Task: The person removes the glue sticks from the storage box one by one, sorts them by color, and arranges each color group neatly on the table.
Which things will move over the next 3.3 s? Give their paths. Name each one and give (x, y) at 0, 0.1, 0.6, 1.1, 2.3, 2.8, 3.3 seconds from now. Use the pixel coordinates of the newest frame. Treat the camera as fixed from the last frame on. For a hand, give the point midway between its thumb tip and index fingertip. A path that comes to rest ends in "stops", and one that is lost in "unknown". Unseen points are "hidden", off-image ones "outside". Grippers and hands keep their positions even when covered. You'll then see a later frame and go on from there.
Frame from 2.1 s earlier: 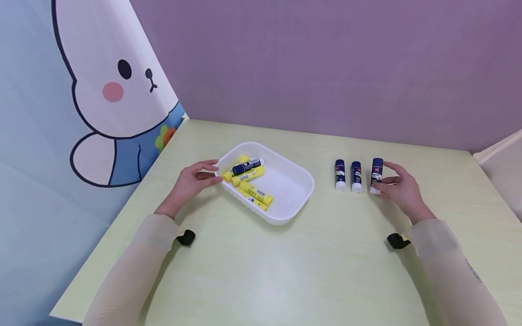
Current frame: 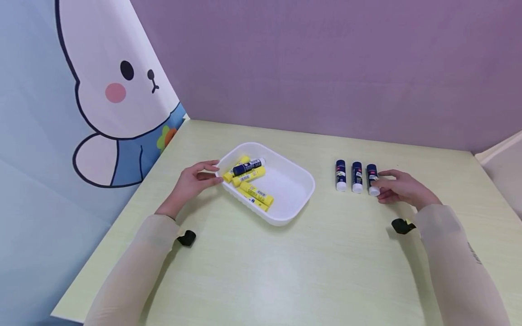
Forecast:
right hand: (375, 180) (376, 180) (380, 173) (372, 166) (324, 155) (301, 155) (279, 158)

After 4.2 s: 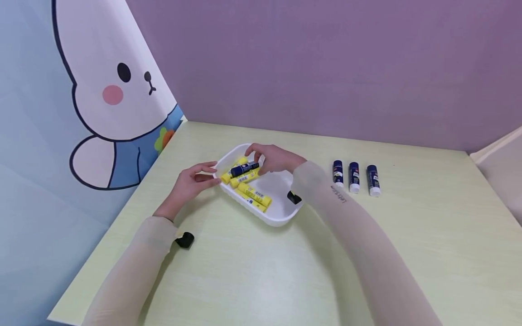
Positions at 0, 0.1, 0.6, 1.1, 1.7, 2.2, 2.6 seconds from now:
right hand: (249, 165) (248, 167) (241, 168) (239, 174) (239, 175) (243, 172) (247, 169)

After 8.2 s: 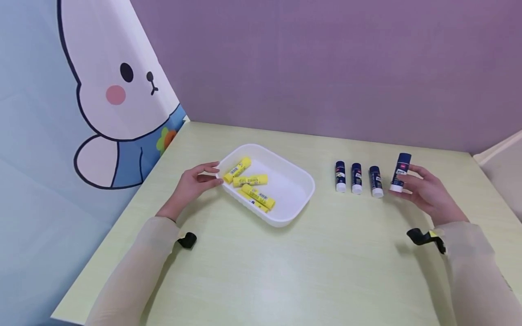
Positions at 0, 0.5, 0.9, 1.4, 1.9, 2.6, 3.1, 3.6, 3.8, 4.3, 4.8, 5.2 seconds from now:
navy blue glue stick: (400, 172) (401, 177) (399, 180) (395, 182) (394, 181) (390, 184) stops
right hand: (399, 171) (399, 175) (394, 177) (391, 179) (391, 181) (399, 179) (389, 167) (367, 161) (357, 160) (328, 171) (304, 178) (288, 181)

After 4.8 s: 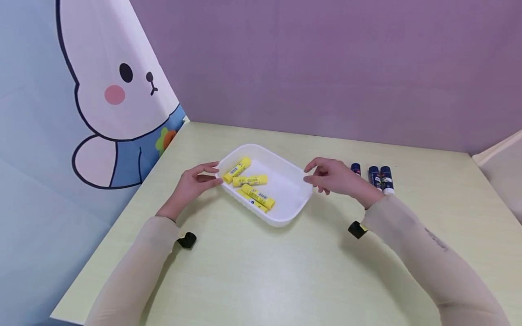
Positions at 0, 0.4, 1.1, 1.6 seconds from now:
right hand: (304, 177) (288, 181) (265, 183) (258, 176)

